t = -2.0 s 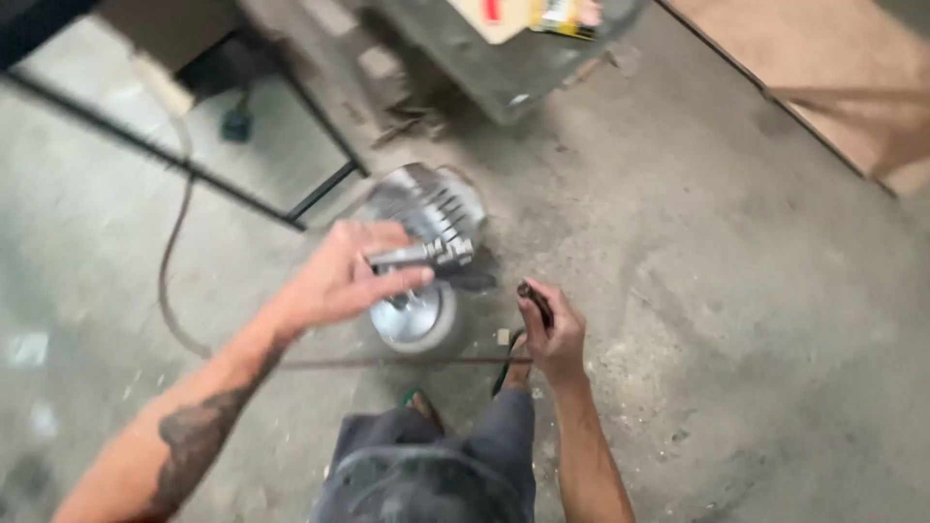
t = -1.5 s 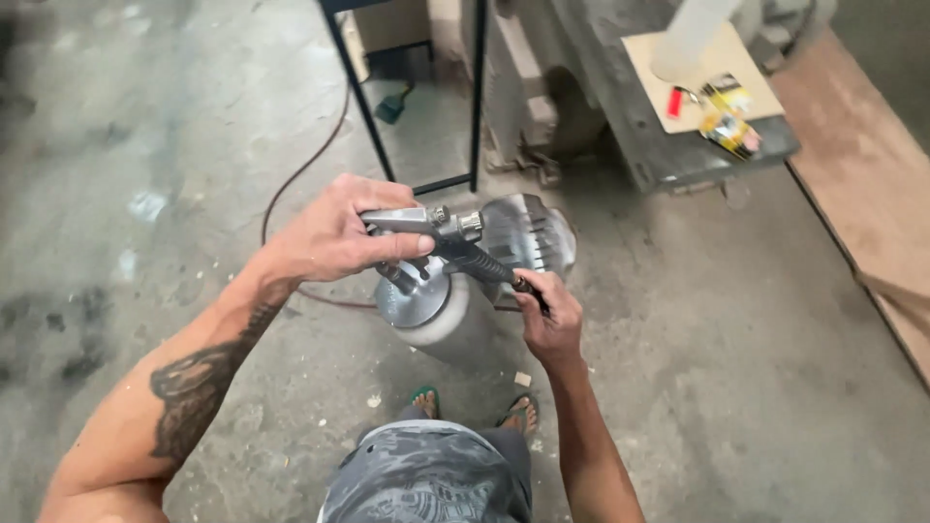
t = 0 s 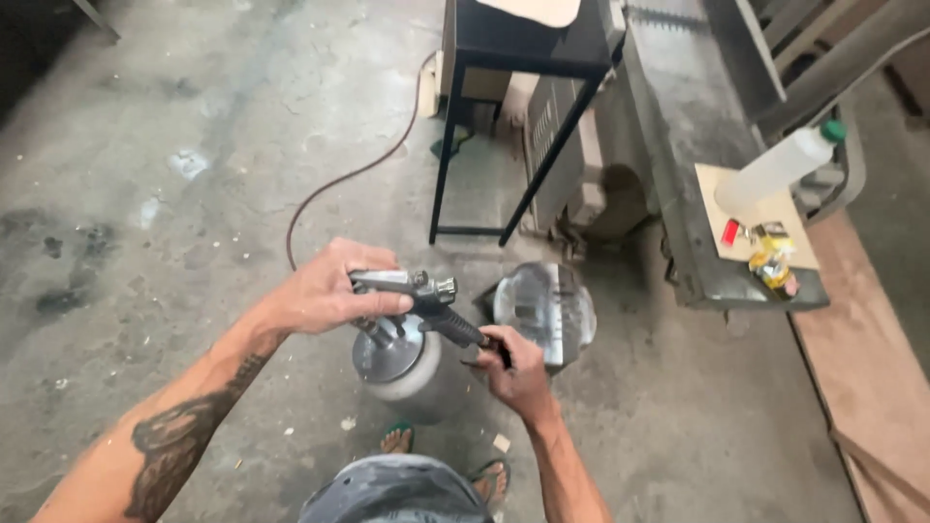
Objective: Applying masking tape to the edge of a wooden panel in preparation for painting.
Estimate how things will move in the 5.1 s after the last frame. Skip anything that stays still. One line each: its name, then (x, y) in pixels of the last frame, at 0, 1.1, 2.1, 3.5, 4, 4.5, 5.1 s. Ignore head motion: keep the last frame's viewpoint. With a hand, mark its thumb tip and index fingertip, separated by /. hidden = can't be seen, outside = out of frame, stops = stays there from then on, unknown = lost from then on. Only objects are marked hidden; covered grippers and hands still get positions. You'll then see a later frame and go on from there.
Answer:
silver paint spray gun with cup: (403, 320) (268, 407) (190, 337) (109, 42) outside outside outside
dark red air hose: (298, 218) (209, 236) (187, 190) (233, 80) (172, 7) outside outside
left hand: (408, 309)/(388, 311) (286, 379)/(296, 365) (194, 322)/(215, 314) (101, 51)/(110, 34) outside outside outside
right hand: (478, 351)/(477, 333) (417, 361)/(407, 379) (319, 331)/(322, 335) (292, 178)/(286, 168) unknown

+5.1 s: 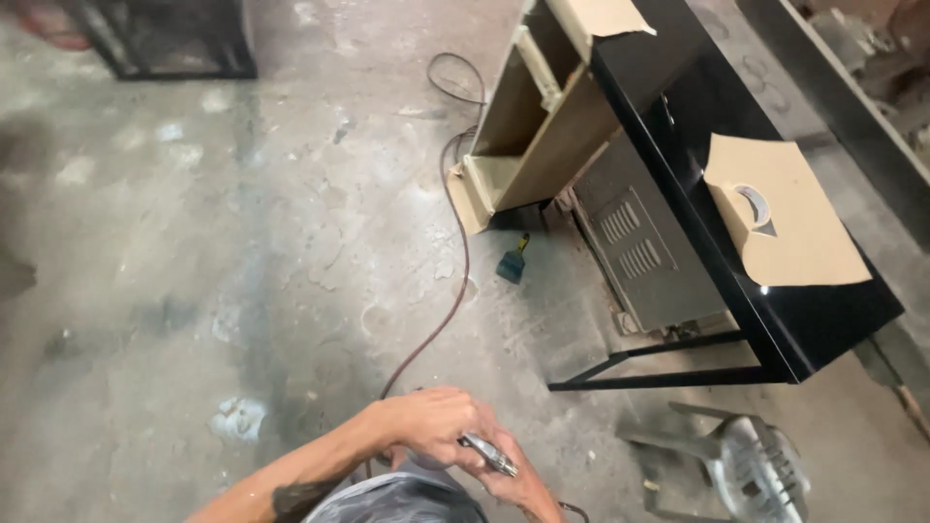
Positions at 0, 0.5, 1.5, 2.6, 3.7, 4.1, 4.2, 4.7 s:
silver paint spray gun with cup: (472, 450) (490, 320) (478, 234) outside outside outside outside outside
dark red air hose: (433, 331) (460, 259) (534, 349) outside outside outside outside outside
left hand: (479, 464)/(492, 455) (477, 226)/(486, 245) (489, 217)/(483, 239) outside outside outside outside outside
right hand: (459, 455)/(460, 421) (495, 331)/(493, 327) (474, 224)/(498, 224) outside outside outside outside outside

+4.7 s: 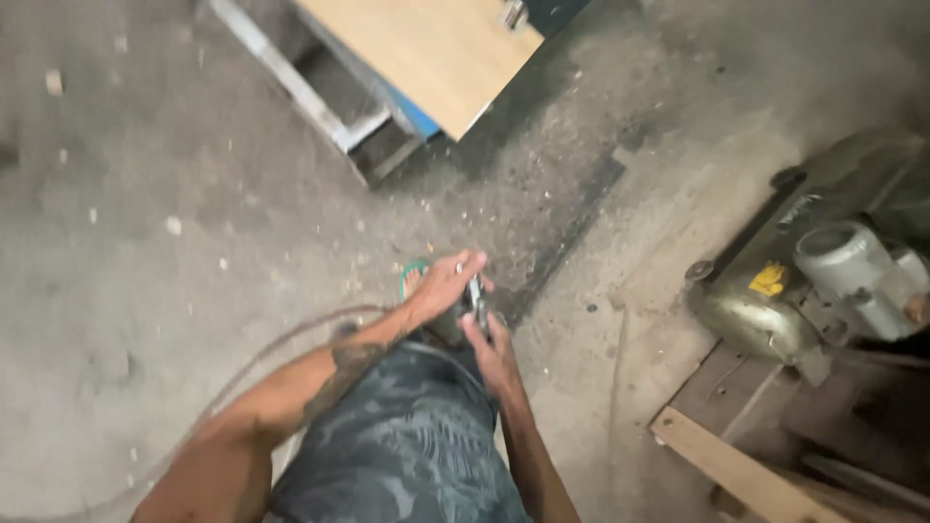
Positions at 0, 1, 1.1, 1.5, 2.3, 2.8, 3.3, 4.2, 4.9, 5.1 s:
silver paint spray gun with cup: (474, 301) (595, 204) (598, 205) (593, 201) (515, 158) (486, 134) (475, 146) (481, 166) stops
dark red air hose: (269, 349) (387, 296) (388, 299) (385, 282) (366, 249) (388, 249) (399, 269) (425, 288) stops
left hand: (493, 259)/(487, 264) (466, 350)/(469, 359) (469, 345)/(471, 348) (481, 322)/(482, 326) (521, 281)/(489, 276) (406, 161)/(395, 150) (365, 103)/(357, 106) stops
right hand: (464, 314)/(462, 321) (582, 229)/(581, 235) (585, 229)/(583, 236) (587, 229)/(586, 232) (534, 184)/(534, 177) (495, 151)/(493, 146) (476, 150)/(472, 148) (476, 160)/(472, 157) (476, 141)/(471, 155) (475, 139)/(471, 154)

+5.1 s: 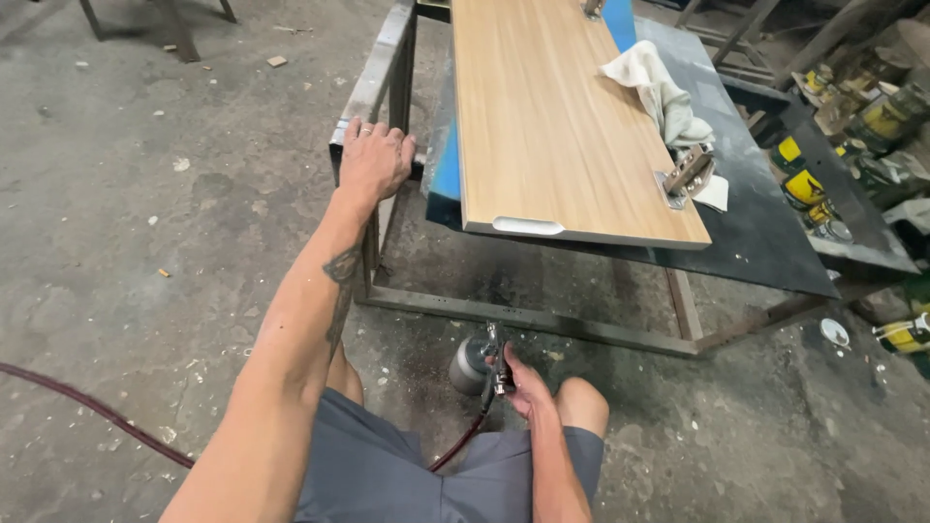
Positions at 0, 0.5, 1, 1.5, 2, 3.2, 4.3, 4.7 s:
right hand: (506, 340)/(486, 358) (503, 342)/(495, 357) (526, 353)/(524, 354) (535, 328)/(526, 344) (503, 287)/(552, 248) (469, 278)/(503, 232) (495, 273)/(535, 241) (612, 272)/(674, 240)

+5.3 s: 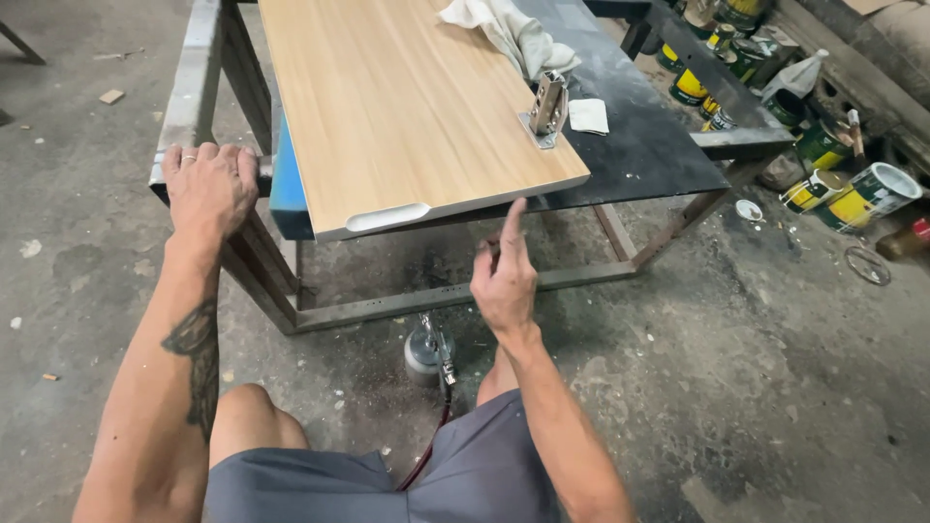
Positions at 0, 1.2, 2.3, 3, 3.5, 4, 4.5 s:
right hand: (496, 243)/(534, 204) (527, 229)/(569, 179) (453, 327)/(460, 331) (430, 361)/(448, 364) stops

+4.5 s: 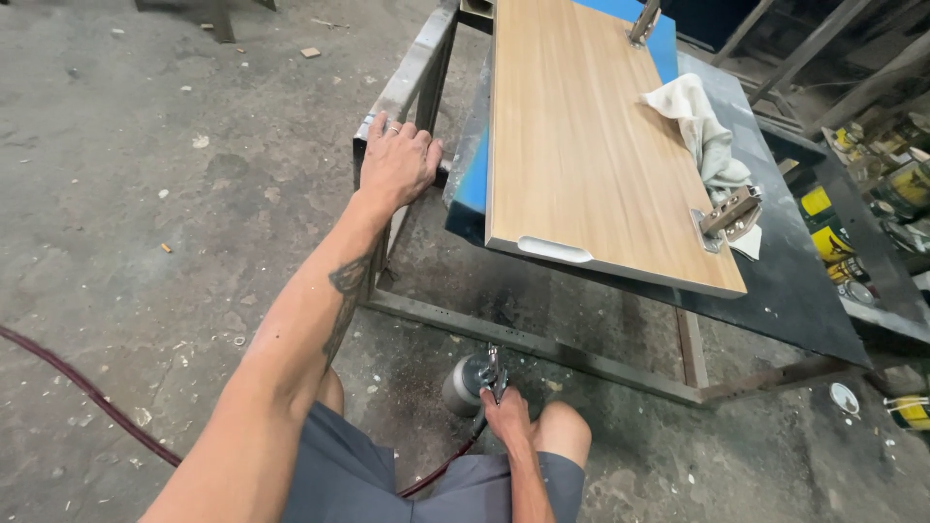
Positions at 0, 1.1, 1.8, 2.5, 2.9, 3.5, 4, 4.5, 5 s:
right hand: (483, 388)/(497, 401) (482, 388)/(495, 400) (480, 387)/(495, 400) (481, 387)/(495, 401) (481, 386)/(495, 399) (483, 388)/(494, 402) (482, 388)/(495, 402) (480, 386)/(496, 397) (571, 394)/(565, 420)

